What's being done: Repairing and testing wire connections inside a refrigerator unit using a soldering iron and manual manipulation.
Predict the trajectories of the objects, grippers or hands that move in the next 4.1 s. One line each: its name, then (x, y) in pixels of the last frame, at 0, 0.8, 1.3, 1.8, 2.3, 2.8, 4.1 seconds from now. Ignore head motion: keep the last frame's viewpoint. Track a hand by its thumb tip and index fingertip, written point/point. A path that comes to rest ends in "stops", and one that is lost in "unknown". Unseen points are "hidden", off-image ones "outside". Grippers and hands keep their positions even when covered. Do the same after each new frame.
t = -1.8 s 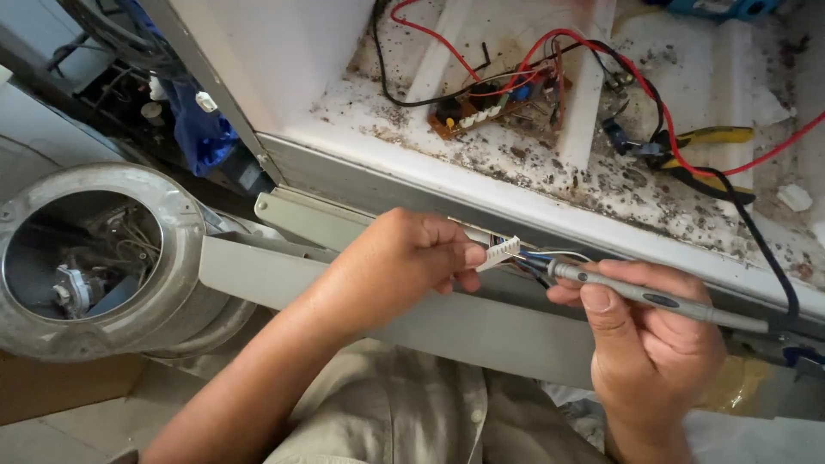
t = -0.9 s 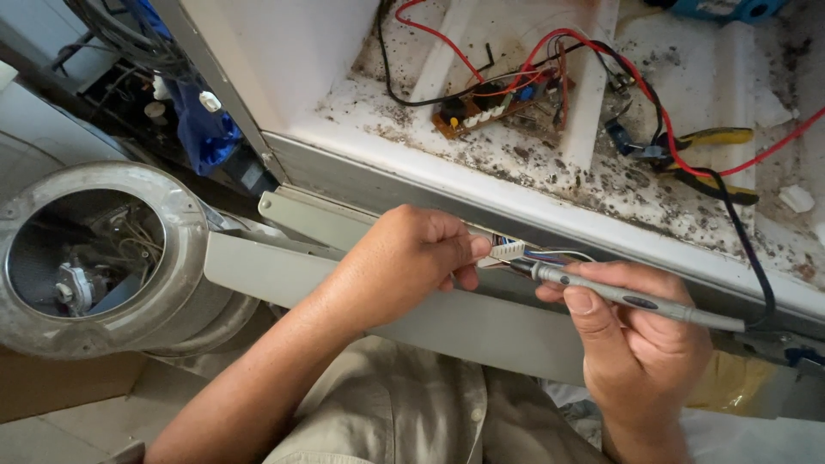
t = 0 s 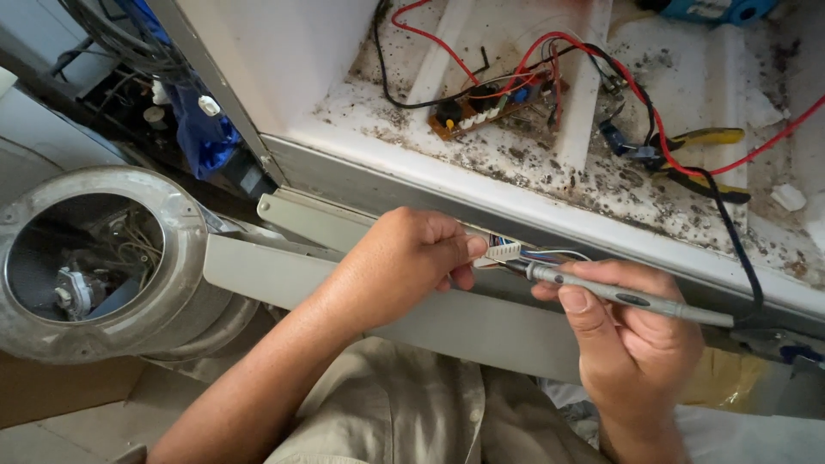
grey multimeter probe with black lead: (624, 296) (620, 298) (629, 303) (621, 300) (609, 302) (621, 307) (619, 315)
left hand: (481, 242)/(461, 287) (481, 241)/(463, 287) (482, 241)/(464, 286) (482, 241)/(466, 287) (478, 240)/(462, 283) (479, 254)/(468, 282) (464, 266)/(472, 276)
right hand: (569, 288)/(582, 274) (565, 291)/(580, 272) (576, 295)/(592, 279) (566, 291)/(581, 274) (561, 292)/(574, 274) (571, 300)/(586, 283) (570, 309)/(584, 291)

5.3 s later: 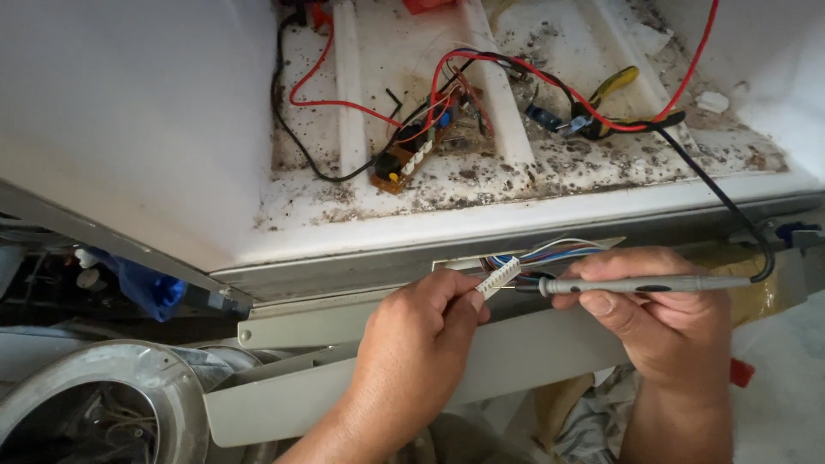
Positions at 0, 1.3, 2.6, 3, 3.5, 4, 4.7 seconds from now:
grey multimeter probe with black lead: (639, 285) (641, 285) (641, 284) (642, 284) (642, 286) (654, 282) (627, 265)
wide white multi-pin wire connector: (498, 278) (500, 279) (500, 279) (501, 278) (504, 279) (509, 298) (511, 299)
left hand: (466, 303)/(479, 314) (472, 302)/(482, 315) (472, 303)/(484, 309) (474, 303)/(485, 308) (479, 305)/(485, 289) (488, 309)/(498, 289) (479, 310)/(494, 304)
right hand: (589, 299)/(590, 274) (591, 299)/(592, 272) (592, 299)/(597, 274) (592, 299)/(594, 273) (596, 300)/(602, 273) (612, 302)/(610, 273) (567, 286)/(542, 271)

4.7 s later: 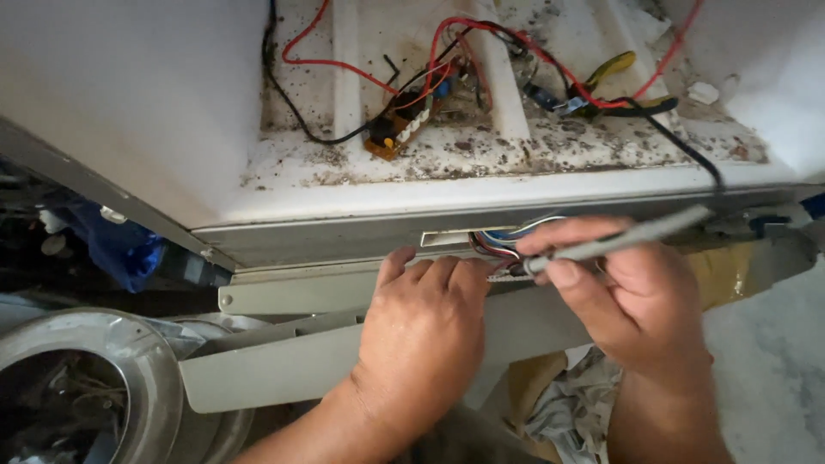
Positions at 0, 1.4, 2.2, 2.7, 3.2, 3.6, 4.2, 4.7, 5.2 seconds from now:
grey multimeter probe with black lead: (616, 241) (817, 210) outside (787, 212) (778, 224) (783, 223) (755, 233) (756, 234) (768, 229)
small white wire connector: hidden hidden (616, 254) (604, 237) (597, 240) (593, 240) stops
left hand: (467, 283)/(483, 278) (600, 249)/(608, 258) (567, 255)/(580, 259) (603, 246)/(583, 243) (588, 251)/(568, 257) (582, 250)/(561, 265) (584, 253)/(549, 266) stops
right hand: (556, 260)/(532, 246) (810, 226)/(769, 212) (821, 221)/(772, 206) (737, 225)/(736, 204) (717, 239)/(720, 218) (724, 233)/(726, 216) (701, 241)/(694, 227) (699, 241)/(696, 226) (710, 237)/(711, 221)

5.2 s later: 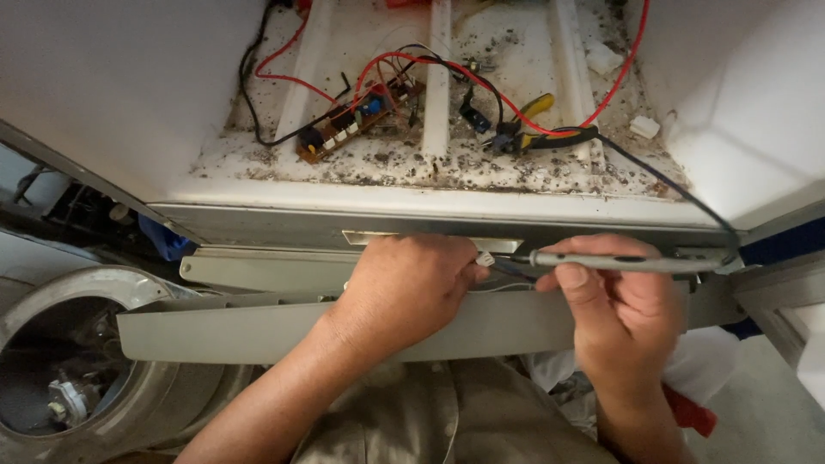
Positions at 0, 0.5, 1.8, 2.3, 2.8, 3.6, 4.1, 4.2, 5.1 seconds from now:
grey multimeter probe with black lead: (619, 263) (629, 255) (615, 296) (552, 17) (530, 100) (463, 266) (459, 263) (461, 259) (438, 217)
wide white multi-pin wire connector: hidden hidden (350, 283) (350, 283) (350, 283) (349, 291) (367, 286) (370, 284) (351, 267)
small white wire connector: (485, 259) (486, 259) (504, 263) stops
right hand: (565, 263)/(575, 249) (577, 264)/(584, 248) (606, 288)/(578, 292) (535, 39)/outside (478, 115)/(497, 111) (415, 268)/(442, 243) (409, 263)/(438, 241) (409, 259)/(438, 237) (391, 210)/(405, 202)

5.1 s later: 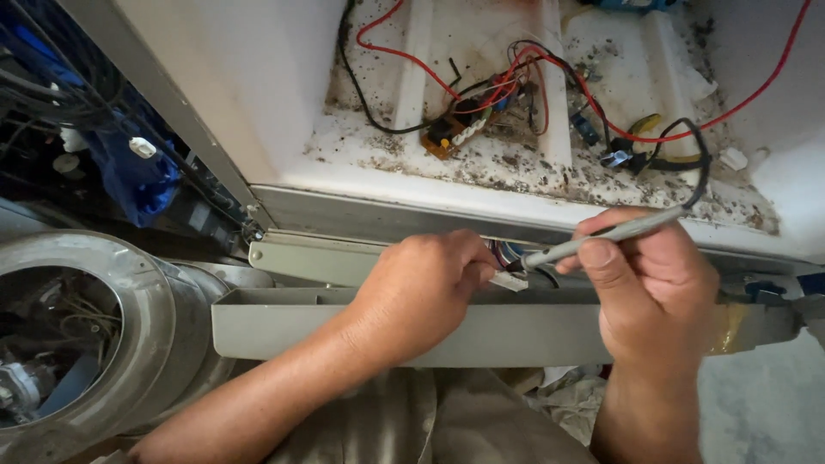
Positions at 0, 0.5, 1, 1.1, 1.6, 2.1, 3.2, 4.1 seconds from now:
grey multimeter probe with black lead: (599, 238) (605, 255) (605, 255) (605, 255) hidden hidden hidden hidden
left hand: (478, 267)/(486, 273) (463, 307)/(469, 260) (739, 88)/(701, 68) outside outside outside outside outside
right hand: (592, 235)/(589, 225) (647, 299)/(629, 267) outside outside outside outside outside outside

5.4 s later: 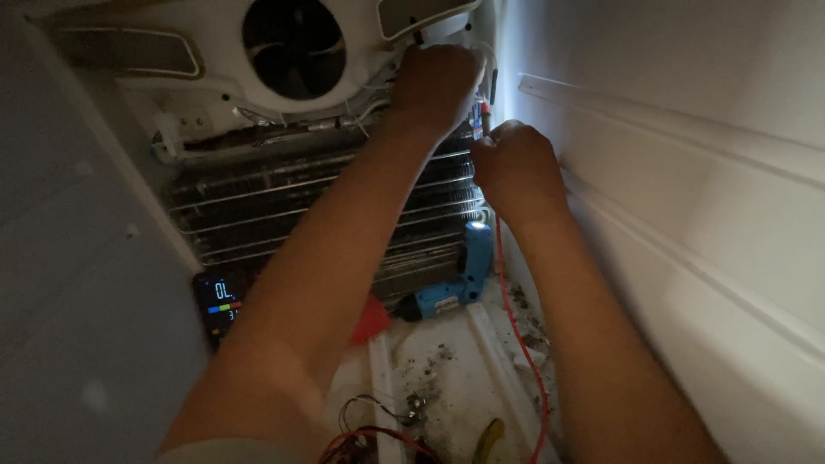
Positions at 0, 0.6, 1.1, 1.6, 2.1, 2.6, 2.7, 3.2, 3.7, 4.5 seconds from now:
left hand: (460, 89)/(474, 77) (475, 78)/(474, 89) (467, 91)/(476, 88) stops
right hand: (491, 147)/(487, 165) (492, 146)/(485, 167) (492, 144)/(490, 170) (491, 144)/(483, 169) (488, 146)/(486, 171) (490, 163)/(487, 170) (485, 160)/(482, 169) (487, 156)/(476, 167) (475, 145)/(467, 158) (476, 147)/(466, 158)

